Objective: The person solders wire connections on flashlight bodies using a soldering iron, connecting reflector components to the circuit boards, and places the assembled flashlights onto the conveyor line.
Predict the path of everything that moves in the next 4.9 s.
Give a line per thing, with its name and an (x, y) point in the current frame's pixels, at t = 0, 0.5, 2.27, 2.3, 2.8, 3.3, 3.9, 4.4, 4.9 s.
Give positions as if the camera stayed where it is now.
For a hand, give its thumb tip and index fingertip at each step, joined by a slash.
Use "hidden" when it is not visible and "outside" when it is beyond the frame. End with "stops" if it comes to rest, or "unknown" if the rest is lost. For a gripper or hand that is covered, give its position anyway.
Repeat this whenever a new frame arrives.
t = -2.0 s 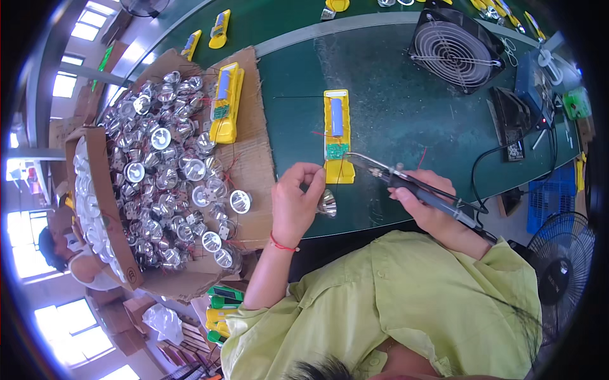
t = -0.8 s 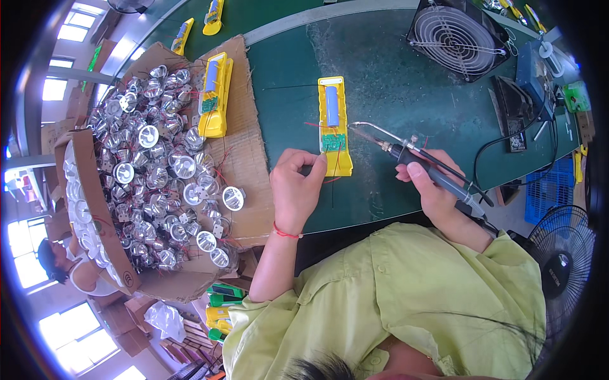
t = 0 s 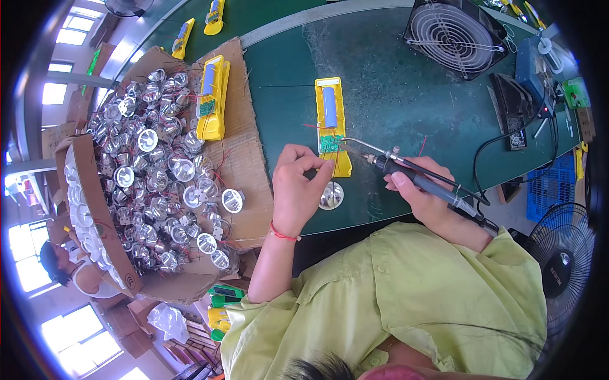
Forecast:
soldering iron with solder feed tube: (422, 181) (429, 177) (441, 150) (442, 151) (421, 194) (416, 194) (418, 195) (422, 195) (412, 191)
silver reflector with wires: (330, 196) (330, 196) (269, 3) stops
silver reflector with wires: (232, 200) (232, 200) (232, 200) (236, 201) (311, 210) (302, 196) (306, 193) (305, 208) (321, 115)
left hand: (329, 164)/(324, 163) (327, 162)/(322, 162) (290, 152)/(258, 146) (264, 160)/(240, 161) (309, 182)/(305, 184) (320, 177)/(316, 179) (323, 176)/(318, 178) (315, 185)/(311, 187) (320, 169)/(314, 173)
right hand: (393, 178)/(395, 164) (407, 170)/(406, 158) (424, 144)/(423, 133) (424, 145)/(423, 134) (397, 192)/(396, 176) (383, 189)/(386, 176) (392, 193)/(394, 178) (394, 194)/(397, 177) (382, 186)/(383, 175)

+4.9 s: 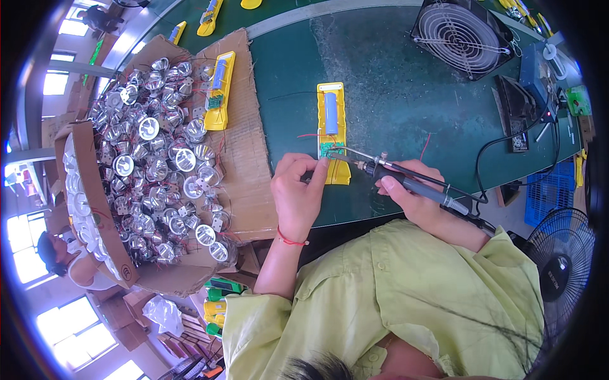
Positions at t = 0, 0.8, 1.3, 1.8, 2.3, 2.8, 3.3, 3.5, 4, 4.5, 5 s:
soldering iron with solder feed tube: (414, 186) (434, 168) (442, 151) (441, 148) (442, 154) (415, 185) (405, 184) (405, 184) (420, 184) (421, 188) (405, 172)
yellow flashlight body: (210, 16) (210, 16) (210, 16) (268, 13) (319, 127) stops
silver reflector with wires: (328, 105) outside stops
silver reflector with wires: hidden hidden hidden hidden hidden (299, 207) hidden hidden hidden (302, 188) (310, 193)
left hand: (323, 162)/(317, 165) (306, 159)/(306, 163) outside (280, 36)/(279, 23) (235, 157)/(218, 150) (283, 168)/(286, 164) (315, 160)/(308, 159) (317, 159)/(309, 158) (314, 157)/(307, 157) (321, 192)/(313, 188) (313, 170)/(306, 171)
right hand: (385, 181)/(386, 170) (413, 162)/(414, 148) (423, 146)/(422, 137) (423, 140)/(422, 131) (424, 149)/(425, 137) (391, 182)/(391, 166) (374, 180)/(378, 166) (377, 180)/(380, 168) (396, 180)/(399, 165) (394, 185)/(397, 169) (377, 166)/(376, 156)

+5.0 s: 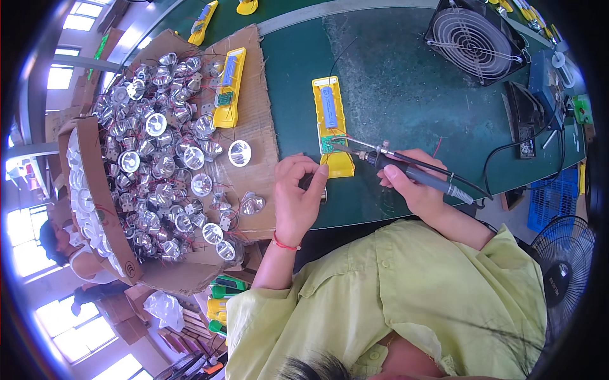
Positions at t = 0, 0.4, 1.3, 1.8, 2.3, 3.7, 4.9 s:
soldering iron with solder feed tube: (417, 176) (421, 174) (443, 158) (449, 151) (455, 159) (440, 179) (426, 168)
yellow flashlight body: (332, 126) (332, 126) outside outside stops
yellow flashlight body: (228, 87) (228, 87) (228, 87) (272, 88) (341, 120) stops
silver reflector with wires: (323, 195) (318, 195) (299, 12) outside stops
silver reflector with wires: (240, 153) (240, 153) (240, 153) (240, 153) (240, 153) (329, 186) (326, 182)
left hand: (324, 171)/(317, 171) (324, 171)/(316, 171) (302, 8)/(295, 12) (291, 62)/(276, 46) (223, 130)/(212, 141) (332, 156)/(327, 160) (341, 150)/(331, 162)
right hand: (389, 169)/(388, 159) (396, 170)/(395, 158) (429, 154)/(429, 143) (434, 145)/(433, 134) (437, 150)/(437, 140) (417, 173)/(418, 157) (401, 161)/(400, 151)

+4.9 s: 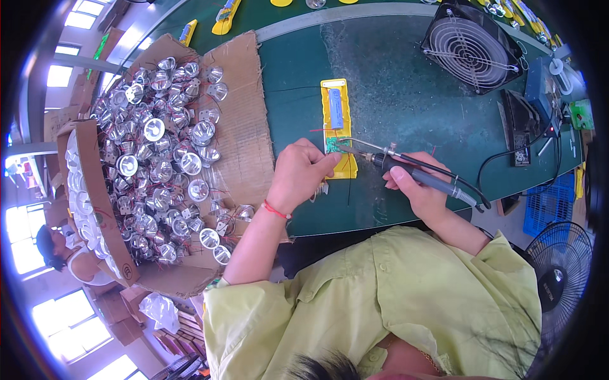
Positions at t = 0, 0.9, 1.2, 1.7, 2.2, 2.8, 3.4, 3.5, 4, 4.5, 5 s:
soldering iron with solder feed tube: (419, 177) (430, 175) (429, 176) (420, 175) (432, 175) (455, 165) (448, 171) (447, 173) (455, 148) (450, 162) (454, 172)
yellow flashlight body: (338, 128) (338, 128) (338, 128) (338, 128) (338, 128) (338, 128) outside outside stops
yellow flashlight body: (282, 2) (282, 2) (282, 2) (282, 2) (282, 2) (282, 2) (282, 2) (282, 2) (338, 123) (342, 130) (342, 130)
silver reflector with wires: (321, 188) (313, 188) (310, 187) (318, 186) (317, 186) (315, 183) (261, 28) (263, 27) (273, 20) (284, 14) (284, 14)
left hand: (336, 157)/(326, 169) (335, 171)/(321, 181) (312, 175)/(310, 170) (332, 157)/(329, 167) (332, 157)/(328, 167) (312, 155)/(310, 163) outside outside (340, 161)/(327, 158) (256, 177)/(209, 168) (231, 158)/(228, 148)
right hand: (394, 169)/(394, 160) (407, 168)/(405, 158) (406, 170)/(402, 159) (393, 170)/(392, 159) (406, 167)/(405, 156) (439, 155)/(437, 144) (428, 162)/(427, 155) (426, 167)/(425, 158) (439, 141)/(438, 132) (431, 154)/(431, 144) (432, 161)/(432, 149)

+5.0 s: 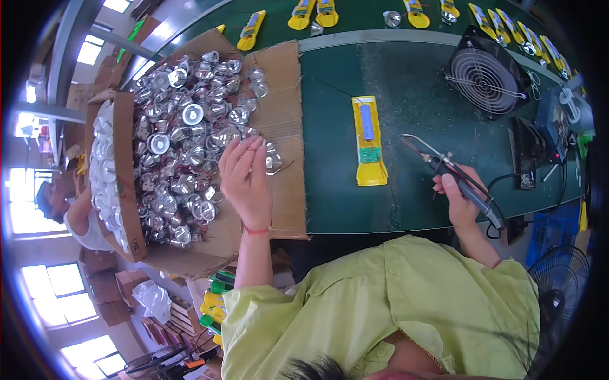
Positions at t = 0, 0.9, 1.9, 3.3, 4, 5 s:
soldering iron with solder feed tube: (462, 186) (436, 203) (435, 190) (456, 183) (455, 169) (424, 184)
silver reflector with wires: hidden hidden (352, 198) (390, 25) stops
left hand: (265, 152)/(263, 143) (363, 170)/(356, 172) (362, 173)/(360, 173) (318, 7)/(310, 11) (249, 94)/(251, 86) (351, 168)/(348, 170)
right hand: (444, 175)/(444, 165) (413, 195)/(417, 186) (413, 183)/(412, 174) (436, 173)/(437, 165) (444, 162)/(445, 155) (403, 178)/(404, 170)

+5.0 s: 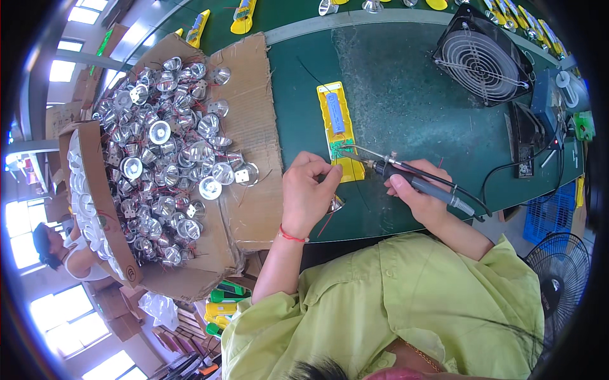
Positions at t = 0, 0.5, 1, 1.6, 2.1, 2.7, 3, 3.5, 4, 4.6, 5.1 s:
soldering iron with solder feed tube: (419, 184) (430, 181) (443, 185) (444, 185) (443, 188) (435, 189) (425, 192) (439, 196) (426, 189) (434, 189) (454, 165)
silver reflector with wires: (334, 204) (331, 198) (303, 184) (310, 176) (323, 184) (315, 194) (315, 194) (334, 202) stops
left hand: (337, 169)/(333, 171) (336, 166)/(334, 167) (267, 189)/(265, 180) (289, 178)/(284, 159) (302, 167)/(290, 152) (312, 169)/(304, 170) (314, 167)/(308, 172) (342, 174)/(338, 177) (341, 169)/(335, 173) (341, 167)/(337, 170) (329, 159)/(326, 162)
right hand: (395, 179)/(395, 168) (408, 178)/(407, 164) (424, 177)/(424, 164) (429, 180)/(424, 171) (426, 185)/(424, 176) (416, 188)/(414, 175) (402, 191)/(402, 172) (412, 190)/(414, 175) (400, 185)/(402, 173) (410, 185)/(412, 168) (438, 159)/(439, 148)

